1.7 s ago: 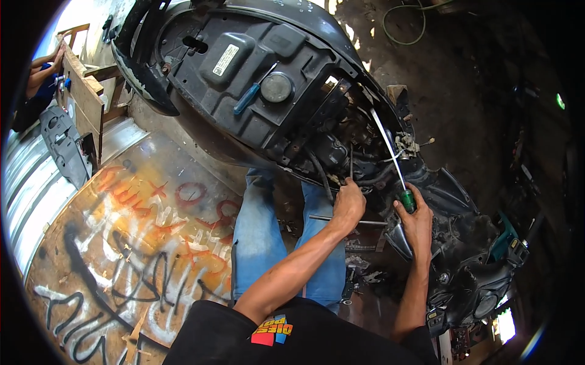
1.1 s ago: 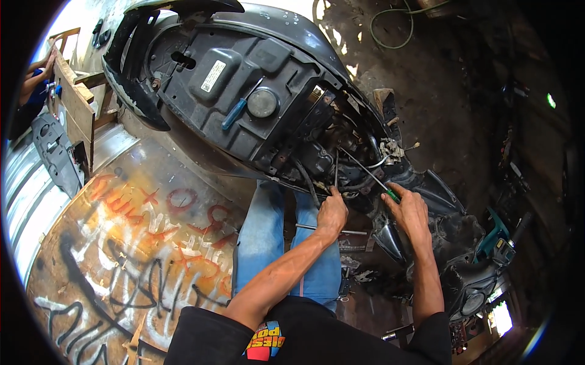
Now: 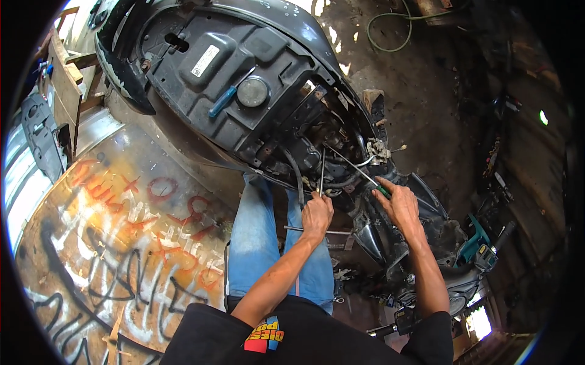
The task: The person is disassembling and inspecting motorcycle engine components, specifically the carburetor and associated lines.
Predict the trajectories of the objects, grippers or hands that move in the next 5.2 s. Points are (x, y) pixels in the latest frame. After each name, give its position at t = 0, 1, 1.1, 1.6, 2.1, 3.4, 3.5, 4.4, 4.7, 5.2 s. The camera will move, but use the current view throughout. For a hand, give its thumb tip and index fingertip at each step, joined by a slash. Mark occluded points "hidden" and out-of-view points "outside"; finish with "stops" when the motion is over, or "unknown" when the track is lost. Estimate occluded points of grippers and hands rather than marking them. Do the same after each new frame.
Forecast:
green-handled long screwdriver: (363, 173) (367, 170) (368, 171) (365, 170) (363, 171) (357, 157) stops
right hand: (376, 192)/(380, 179) (382, 190)/(385, 177) (382, 189)/(385, 176) (379, 189)/(382, 176) (378, 189)/(381, 177) (377, 160)/(378, 165) (381, 154)/(376, 165) (369, 159)/(367, 170) (368, 158)/(365, 167) (365, 166)/(373, 164)

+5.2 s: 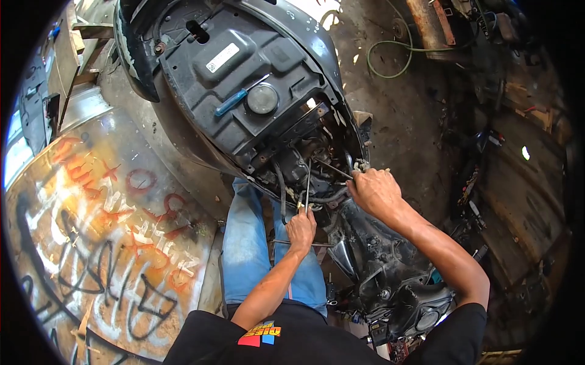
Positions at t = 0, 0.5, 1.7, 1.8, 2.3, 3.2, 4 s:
green-handled long screwdriver: (344, 174) (345, 171) (343, 172) (341, 173) (346, 172) (350, 167) (361, 172)
right hand: (354, 184)/(361, 183) (360, 178)/(368, 172) (369, 191)/(367, 171) (365, 184)/(363, 165) (374, 178)/(380, 171) (380, 175)/(386, 168) (387, 188)/(383, 170)

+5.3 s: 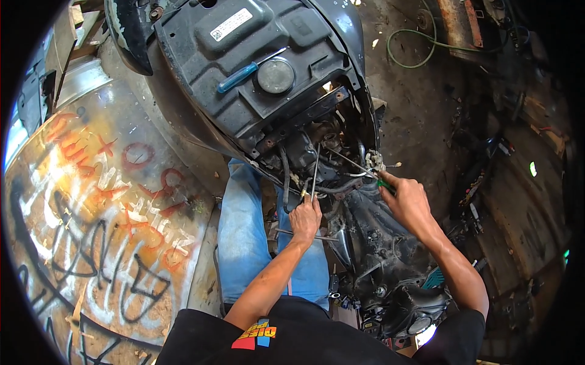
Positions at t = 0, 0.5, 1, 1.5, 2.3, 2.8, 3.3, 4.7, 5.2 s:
green-handled long screwdriver: (364, 170) (360, 167) (364, 175) (364, 178) (368, 164) (376, 167) (381, 172) hidden hidden
left hand: (316, 198)/(309, 200) (316, 199)/(310, 203) (317, 197)/(311, 202) (317, 196)/(311, 202) (317, 195)/(311, 201) (317, 196)/(310, 203) (316, 195)/(308, 200) (256, 212)/(255, 209) (308, 231)/(308, 226)
right hand: (385, 189)/(385, 173) (384, 177)/(381, 182) (384, 191)/(382, 189) (383, 195)/(381, 190) (387, 175)/(392, 166) (403, 172)/(404, 161) (398, 180)/(400, 169) (277, 219)/(271, 214) (253, 208)/(249, 207)

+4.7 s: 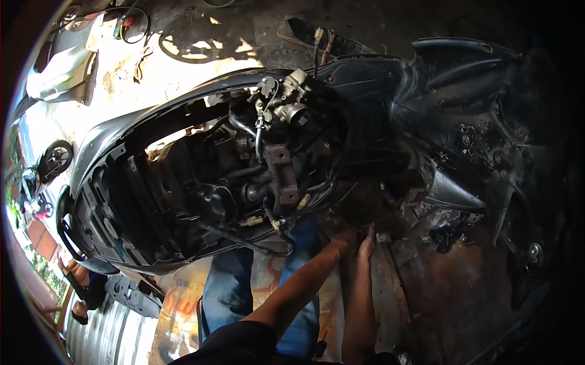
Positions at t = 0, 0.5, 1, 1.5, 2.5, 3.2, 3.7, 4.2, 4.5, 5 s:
metal carburetor: (284, 97) (284, 97) (284, 97) (309, 98) (194, 161) (223, 160) (216, 145) (227, 149) (231, 162) (237, 161)
left hand: (351, 233)/(350, 230) (322, 263)/(334, 247) (231, 151)/(240, 141) (185, 192)/(194, 179) (185, 174)/(185, 168) (199, 147)/(225, 145) (197, 123)/(219, 127) (222, 132)/(225, 128) (243, 142)/(228, 144) (237, 147)/(231, 145)
right hand: (372, 223)/(365, 221) (345, 231)/(343, 233) (315, 94)/(359, 86) (320, 80)/(352, 80) (210, 145)/(203, 141) (249, 134)/(234, 148) (238, 160)/(244, 155) (252, 183)/(256, 156) (236, 186)/(239, 166) (228, 186)/(236, 180)

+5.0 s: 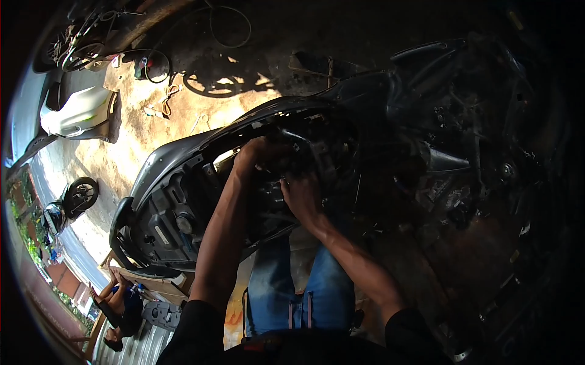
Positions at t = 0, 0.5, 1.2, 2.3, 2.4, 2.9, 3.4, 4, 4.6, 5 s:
metal carburetor: (286, 162) (278, 159) (273, 156) (265, 158) (264, 157) (272, 159) (273, 159) (260, 157) (265, 157) (266, 159)
left hand: (283, 154)/(276, 155) (273, 152)/(268, 139) (253, 168)/(256, 151) (261, 176)/(251, 153) (260, 175)/(252, 152) (255, 170)/(253, 152) (262, 169)/(261, 149) (253, 172)/(257, 145) (257, 158)/(257, 147) (257, 160)/(256, 157)
right hand: (282, 182)/(286, 177) (272, 173)/(294, 150) (273, 163)/(295, 157) (267, 174)/(285, 159) (271, 174)/(284, 159) (292, 185)/(301, 167) (287, 192)/(295, 190) (255, 173)/(271, 144) (259, 170)/(280, 143) (270, 165)/(285, 149)

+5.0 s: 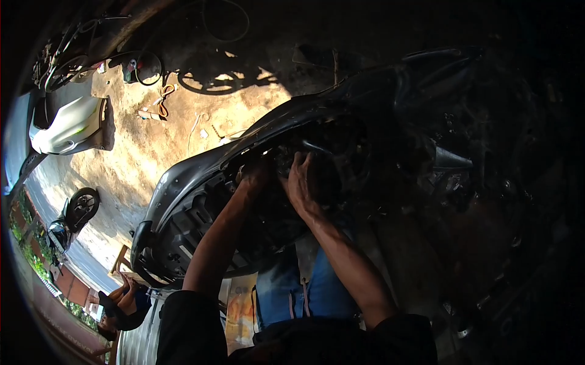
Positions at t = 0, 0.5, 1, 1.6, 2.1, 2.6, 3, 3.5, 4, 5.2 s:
metal carburetor: (281, 162) (274, 162) (296, 170) (293, 167) (296, 168) (292, 169) (294, 162) (282, 164) (279, 159) (275, 163)
left hand: (271, 163)/(269, 159) (269, 160)/(268, 150) (293, 156)/(285, 151) (289, 147)/(283, 148) (289, 145)/(291, 152) (281, 148)/(286, 154) (277, 144)/(280, 149) (279, 175)/(266, 156) (278, 176)/(257, 163) (267, 159)/(250, 157)
right hand: (288, 171)/(301, 153) (288, 167)/(295, 153) (301, 190)/(309, 178) (285, 179)/(293, 182) (294, 181)/(292, 181) (290, 180)/(287, 182) (301, 183)/(308, 183) (285, 179)/(285, 145) (274, 161)/(283, 138) (269, 151)/(282, 149)

